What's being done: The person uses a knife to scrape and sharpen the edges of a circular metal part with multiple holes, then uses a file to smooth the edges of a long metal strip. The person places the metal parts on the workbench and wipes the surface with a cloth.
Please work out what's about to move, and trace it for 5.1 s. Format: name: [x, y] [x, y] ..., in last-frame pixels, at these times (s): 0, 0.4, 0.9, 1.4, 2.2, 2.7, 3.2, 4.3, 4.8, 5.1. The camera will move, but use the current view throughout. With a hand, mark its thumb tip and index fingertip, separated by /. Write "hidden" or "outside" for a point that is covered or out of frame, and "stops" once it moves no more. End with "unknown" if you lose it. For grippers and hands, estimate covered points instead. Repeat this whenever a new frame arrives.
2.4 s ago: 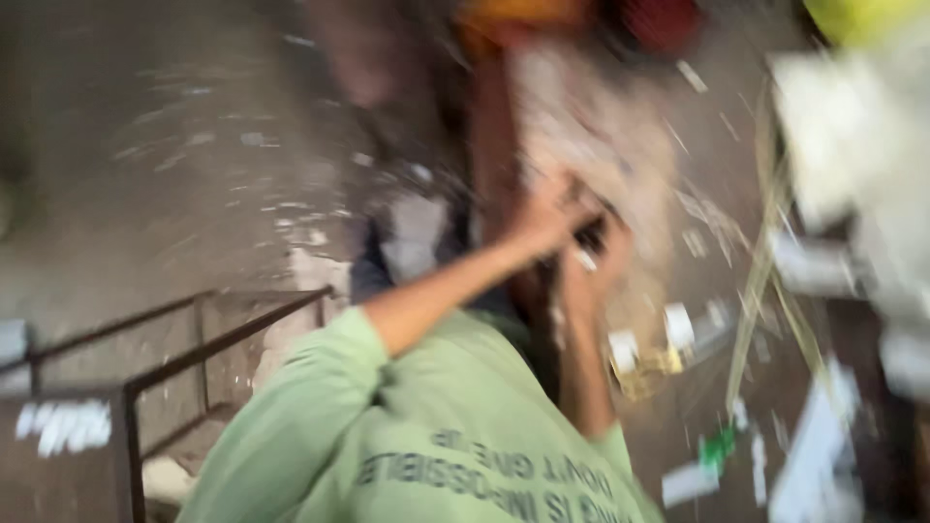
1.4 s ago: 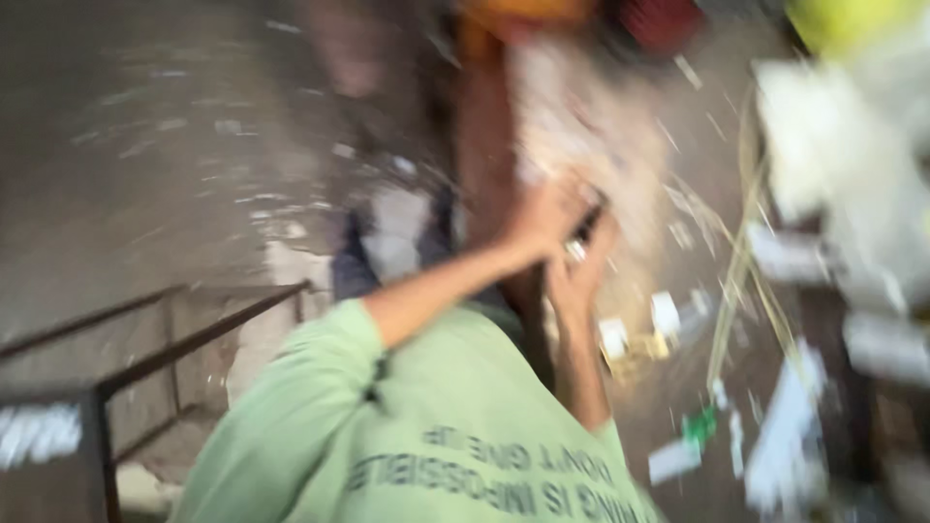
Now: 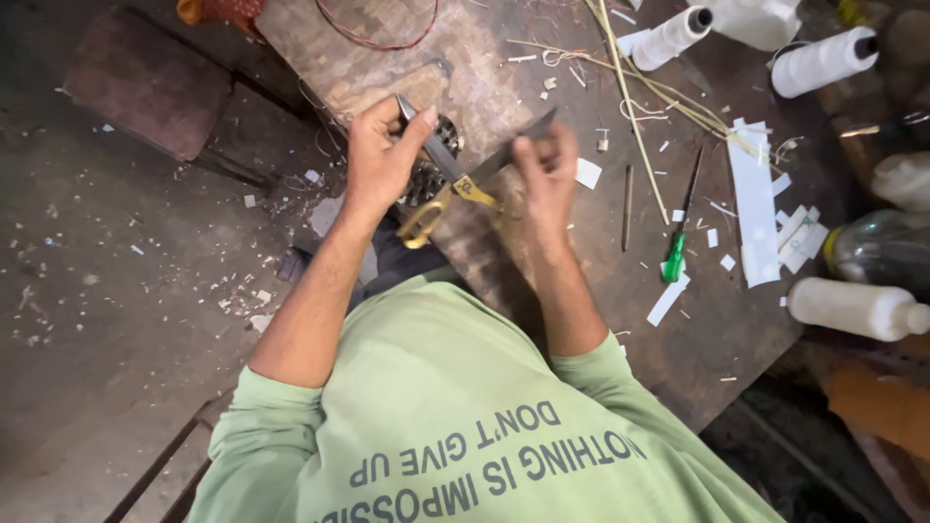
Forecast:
round slotted metal disc: [430, 160] [426, 145] [424, 165] [419, 154] [409, 165] [402, 169] [397, 170] [413, 159] [417, 162] [420, 146]
large brass-handled scissors: [462, 186] [444, 190] [506, 163] [505, 189] [495, 149] [529, 128] [517, 136] [526, 138] [504, 207] [549, 193]
left hand: [430, 112]/[427, 125] [429, 107]/[423, 98] [430, 147]/[426, 117] [422, 143]/[415, 119] [425, 156]/[435, 123] [418, 163]/[431, 133] [416, 165]/[429, 133] [433, 146]/[431, 129] [428, 140]/[414, 124] [431, 133]/[419, 106]
right hand: [517, 139]/[533, 117] [455, 207]/[450, 148] [492, 169]/[494, 165] [512, 170]/[482, 158] [496, 166]/[504, 159] [503, 141]/[490, 140] [506, 145]/[493, 151] [505, 149]/[485, 144] [504, 172]/[489, 166] [543, 166]/[525, 145]

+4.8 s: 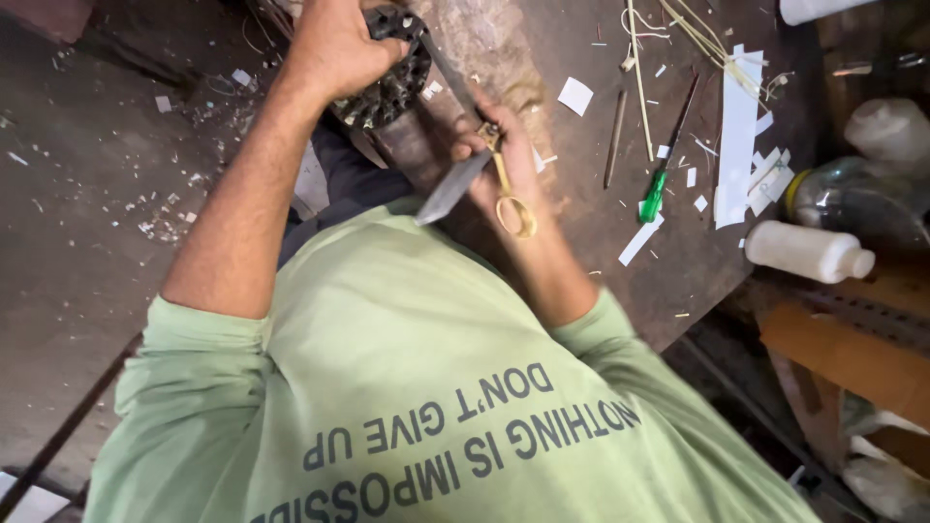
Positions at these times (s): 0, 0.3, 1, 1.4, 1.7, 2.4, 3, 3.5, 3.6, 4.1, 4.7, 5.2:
round slotted metal disc: [384, 70] [390, 47] [385, 57] [385, 67] [383, 74] [375, 87] [365, 85] [371, 81] [372, 76] [372, 80] [377, 84] [381, 69]
large brass-handled scissors: [490, 135] [555, 125] [511, 105] [534, 106] [496, 69] [516, 63] [538, 49] [515, 76] [497, 79] [538, 94] [490, 121] [493, 142]
left hand: [399, 41]/[380, 16] [405, 31]/outside [399, 42]/[391, 4] [409, 54]/[404, 10] [407, 65]/[411, 27] [397, 80]/[369, 63] [385, 81]/[350, 68] [395, 79]/[401, 31] [397, 74]/[404, 25] [397, 76]/[401, 32] [392, 68]/[406, 30] [385, 45]/[395, 0]
right hand: [491, 91]/[472, 81] [549, 88]/[527, 58] [493, 74]/[466, 51] [512, 92]/[481, 58] [483, 79]/[487, 68] [508, 64]/[479, 54] [537, 47]/[528, 68] [504, 90]/[485, 75] [492, 84]/[486, 74] [503, 76]/[475, 63] [469, 108]/[469, 98] [494, 107]/[479, 97]

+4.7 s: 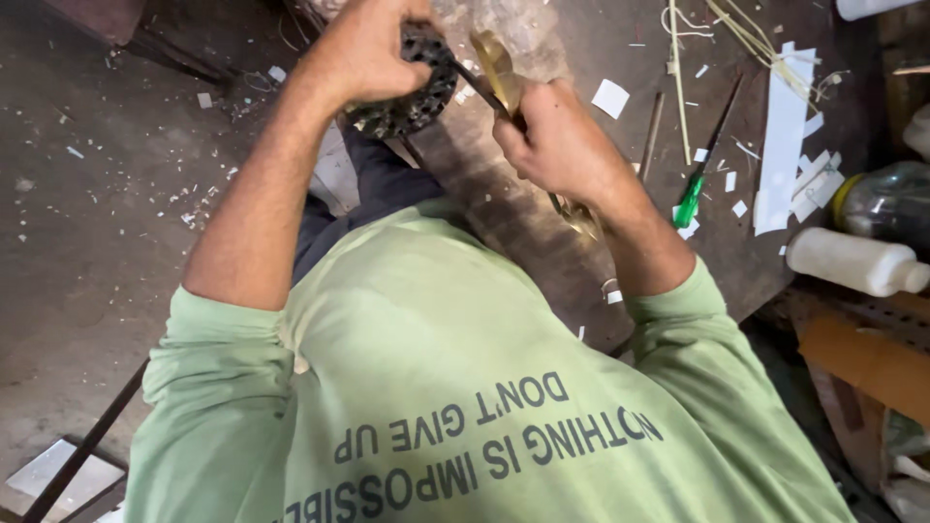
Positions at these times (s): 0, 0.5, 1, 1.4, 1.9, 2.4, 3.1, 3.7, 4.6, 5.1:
round slotted metal disc: [407, 83] [411, 68] [415, 70] [421, 56] [420, 50] [420, 60] [424, 59] [417, 71] stops
large brass-handled scissors: [519, 123] [522, 141] [563, 116] [524, 73] [504, 131] [555, 92] [561, 87] [545, 87] [547, 112] [546, 84]
left hand: [422, 67]/[437, 28] [415, 44]/outside [405, 60]/[390, 27] [427, 42]/outside [423, 35]/outside [451, 40]/outside [446, 40]/[436, 1] [446, 55]/[449, 13] [443, 39]/[416, 6] [433, 46]/[437, 16]
right hand: [498, 111]/[498, 100] [523, 105]/[509, 94] [540, 115]/[516, 75] [503, 74]/[480, 46] [501, 93]/[480, 68] [532, 90]/[515, 64] [520, 52]/[496, 38] [515, 91]/[516, 81] [527, 76]/[502, 57] [523, 70]/[497, 38]

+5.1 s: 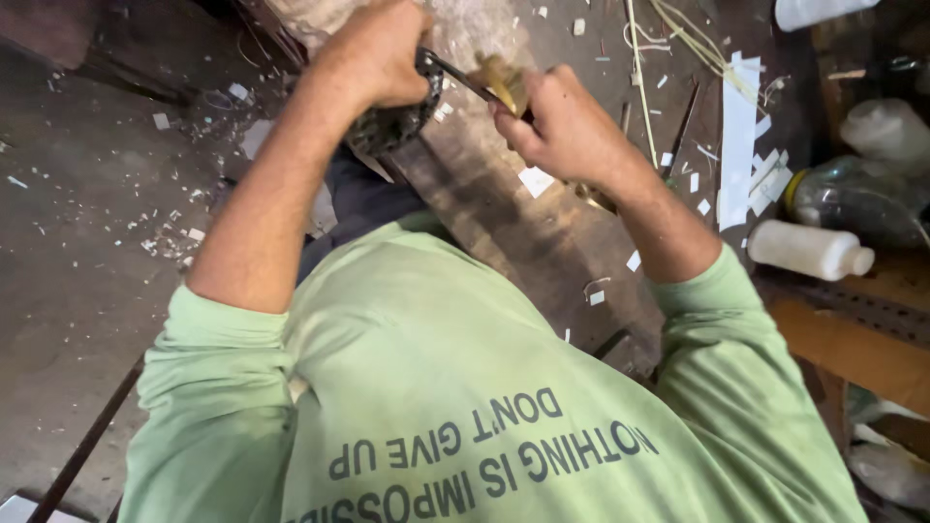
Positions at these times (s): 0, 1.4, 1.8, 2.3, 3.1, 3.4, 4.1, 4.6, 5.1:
round slotted metal disc: [395, 102] [397, 98] [398, 99] [383, 112] [401, 88] [407, 79] [397, 100] [409, 86] [405, 89]
large brass-handled scissors: [523, 116] [514, 139] [499, 117] [557, 90] [532, 92] [495, 153] [522, 132] [530, 124] [519, 114]
left hand: [409, 81]/[412, 53] [418, 68]/[401, 41] [422, 71]/[400, 43] [400, 87]/[408, 53] [420, 74]/[401, 51] [416, 71]/[404, 38] [420, 79]/[424, 43] [426, 78]/[407, 29] [422, 80]/[414, 37]
right hand: [501, 105]/[475, 76] [489, 131]/[475, 89] [489, 120]/[456, 72] [525, 89]/[477, 78] [492, 76]/[464, 66] [485, 119]/[468, 104] [495, 127]/[478, 94] [503, 143]/[507, 133] [511, 120]/[473, 75]

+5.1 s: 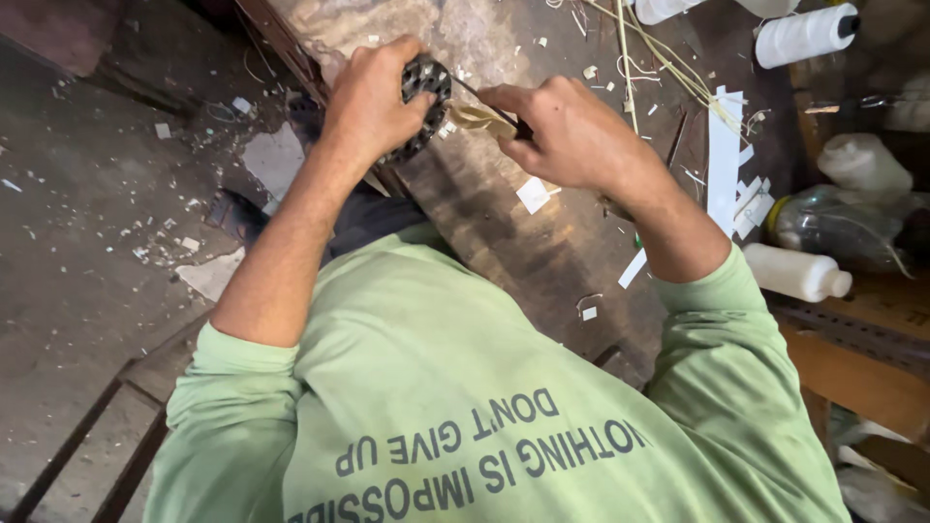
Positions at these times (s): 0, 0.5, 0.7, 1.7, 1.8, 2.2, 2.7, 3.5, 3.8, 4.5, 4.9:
round slotted metal disc: [413, 105] [411, 102] [408, 96] [407, 109] [400, 109] [416, 108] [411, 110] [377, 84] [349, 56] [60, 66] outside
large brass-handled scissors: [520, 129] [535, 128] [510, 165] [498, 115] [524, 125] [488, 186] [519, 143] [547, 152] [531, 162] [527, 187] [537, 186]
left hand: [429, 97]/[423, 57] [422, 93]/[412, 54] [420, 97]/[404, 61] [435, 93]/[437, 31] [423, 96]/[426, 26] [415, 94]/[414, 57] [421, 97]/[402, 51] [349, 74]/[346, 68] [315, 47]/[311, 42] [29, 76]/outside outside
right hand: [512, 135]/[478, 92] [497, 92]/[483, 86] [494, 122]/[477, 112] [481, 115]/[459, 87] [486, 102]/[466, 88] [482, 142]/[475, 155] [489, 140]/[476, 107] [519, 148]/[529, 133] [509, 168]/[537, 109] [434, 162]/[454, 110] [363, 110]/[377, 78]

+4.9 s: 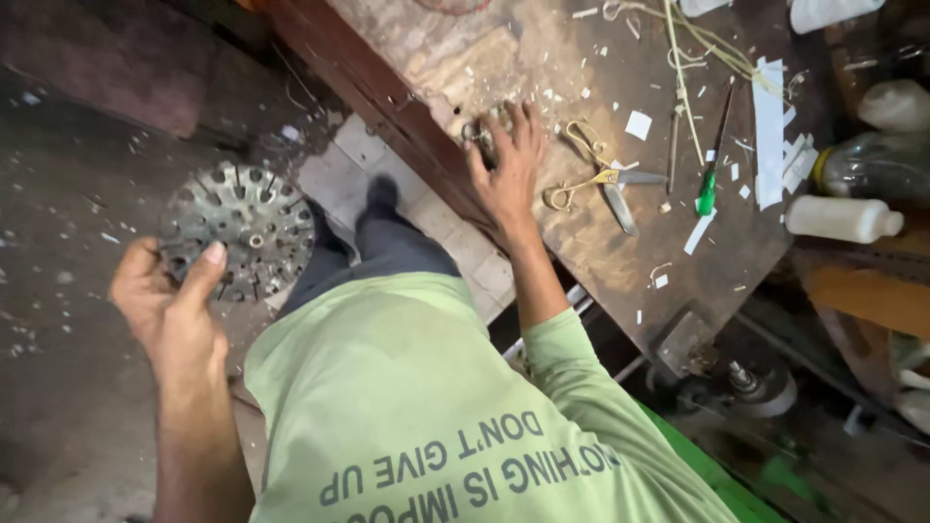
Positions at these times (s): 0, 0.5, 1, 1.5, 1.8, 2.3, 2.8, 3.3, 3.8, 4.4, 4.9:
round slotted metal disc: [240, 232] [279, 233] [397, 188] [362, 228] [270, 290] [294, 270] [292, 294] [398, 198] [489, 124] [499, 168] [493, 171]
large brass-handled scissors: [606, 176] [606, 176] [606, 176] [612, 177] [632, 219] [643, 229] stops
small metal ring: [475, 132] [520, 228] [618, 361] hidden hidden hidden hidden hidden hidden hidden hidden
left hand: [217, 250]/[189, 249] [256, 249]/[235, 243] [390, 199]/[348, 162] [346, 245]/[323, 256] [262, 313]/[235, 304] [283, 292]/[260, 283] [285, 325]/[255, 323] [393, 212]/[381, 197] [483, 121]/[491, 104] [499, 182]/[511, 172] [491, 184]/[502, 169]
right hand: [472, 141]/[483, 114] [512, 236]/[529, 215] [618, 362]/[622, 337] [549, 183]/[576, 150] [605, 222]/[623, 197] [541, 125]/[603, 96] [390, 280]/[370, 252] [513, 183]/[515, 167] [506, 163]/[503, 115] [530, 259]/[535, 259] [565, 357]/[584, 356]

